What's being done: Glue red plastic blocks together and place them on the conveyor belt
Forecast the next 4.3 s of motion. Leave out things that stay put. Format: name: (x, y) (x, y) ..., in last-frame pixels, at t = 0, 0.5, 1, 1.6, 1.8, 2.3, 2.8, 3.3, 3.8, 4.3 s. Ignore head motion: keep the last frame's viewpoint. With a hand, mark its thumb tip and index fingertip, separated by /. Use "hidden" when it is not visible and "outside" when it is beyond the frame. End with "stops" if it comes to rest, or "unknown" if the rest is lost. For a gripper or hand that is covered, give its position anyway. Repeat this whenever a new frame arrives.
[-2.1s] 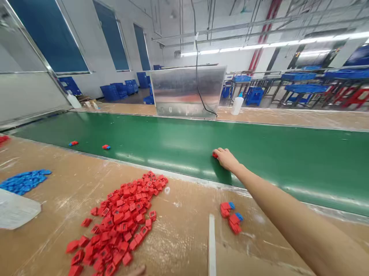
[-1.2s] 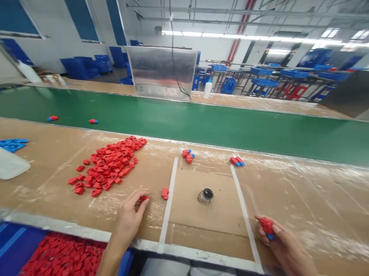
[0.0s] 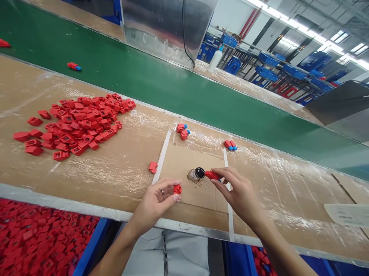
red block assembly with blue tip: (213, 176) (209, 176) (208, 176) (208, 171) (210, 170) (213, 168) (210, 172) (192, 189) (188, 193) (188, 198)
small red plastic block: (177, 189) (178, 189) (177, 190) (177, 190) (177, 189) (177, 189) (177, 190) (179, 192) (179, 194) (181, 198)
left hand: (180, 195)/(183, 182) (180, 195)/(183, 182) (180, 195)/(184, 183) (180, 195)/(183, 182) (180, 196)/(182, 182) (180, 195)/(181, 182) (180, 196)/(181, 183) (182, 199)/(184, 188) (183, 200)/(186, 188) (184, 202)/(186, 196)
right hand: (214, 178)/(211, 172) (211, 179)/(207, 172) (210, 179)/(206, 172) (210, 175)/(207, 168) (211, 175)/(208, 168) (216, 171)/(213, 166) (213, 175)/(211, 169) (196, 195)/(193, 186) (192, 197)/(188, 190) (194, 202)/(188, 199)

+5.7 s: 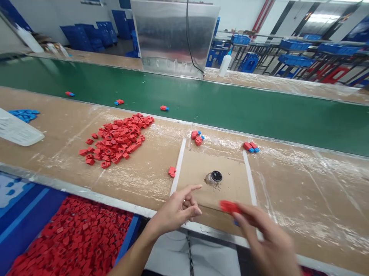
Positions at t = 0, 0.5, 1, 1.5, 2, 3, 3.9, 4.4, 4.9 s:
red block assembly with blue tip: (164, 108) (164, 108) (164, 108) (173, 110) (209, 126) (229, 171) (220, 173) (216, 171) (212, 170)
small red plastic block: hidden (127, 155) (134, 160) (124, 159) (133, 165) (202, 191) stops
left hand: (203, 210)/(203, 188) (129, 155)/(128, 157) (137, 162)/(134, 161) (123, 159)/(128, 157) (136, 166)/(137, 159) (205, 196)/(204, 186) (204, 198)/(205, 187) stops

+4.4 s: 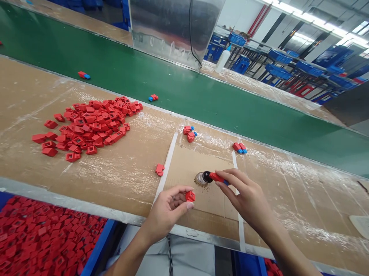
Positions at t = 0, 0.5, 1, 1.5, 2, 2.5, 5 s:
red block assembly with blue tip: (218, 178) (216, 177) (203, 199) (201, 202) (196, 208) (206, 206) hidden
small red plastic block: (190, 197) (190, 198) (192, 199) (191, 200) (189, 205) (195, 201) hidden
red block assembly with blue tip: (153, 98) (153, 98) (153, 98) (153, 98) (153, 98) (153, 98) (216, 116)
left hand: (193, 203)/(194, 191) (193, 204)/(195, 193) (195, 207)/(196, 193) (195, 207)/(199, 194) (192, 212)/(198, 204) (199, 209)/(202, 202) (117, 174)/(117, 163)
right hand: (220, 182)/(214, 175) (220, 179)/(215, 174) (207, 202)/(203, 195) (204, 206)/(200, 199) (203, 211)/(196, 210) (209, 210)/(202, 202) (211, 116)/(212, 118)

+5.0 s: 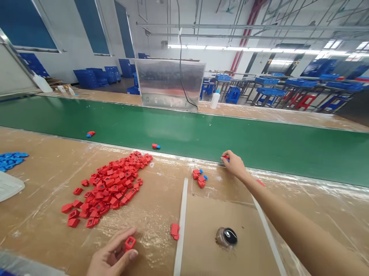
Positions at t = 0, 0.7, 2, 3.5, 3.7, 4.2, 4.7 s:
red block assembly with blue tip: (227, 159) (272, 275) outside outside outside outside outside
small red plastic block: (130, 243) (219, 272) outside outside outside outside outside
left hand: (140, 247)/(138, 229) outside/(222, 262) outside outside/(219, 271) outside/(217, 273) outside outside
right hand: (221, 156)/(223, 157) (268, 253)/(256, 238) (251, 258)/(245, 249) (249, 255)/(244, 243) outside/(239, 265) outside outside

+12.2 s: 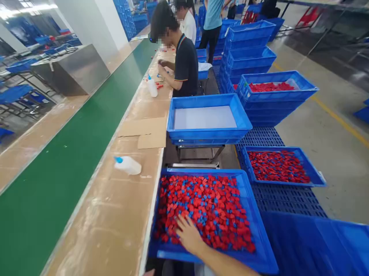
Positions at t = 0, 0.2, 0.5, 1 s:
right hand: (179, 237)/(174, 229) (186, 221)/(181, 214) (219, 216)/(210, 205) (203, 222)/(196, 210)

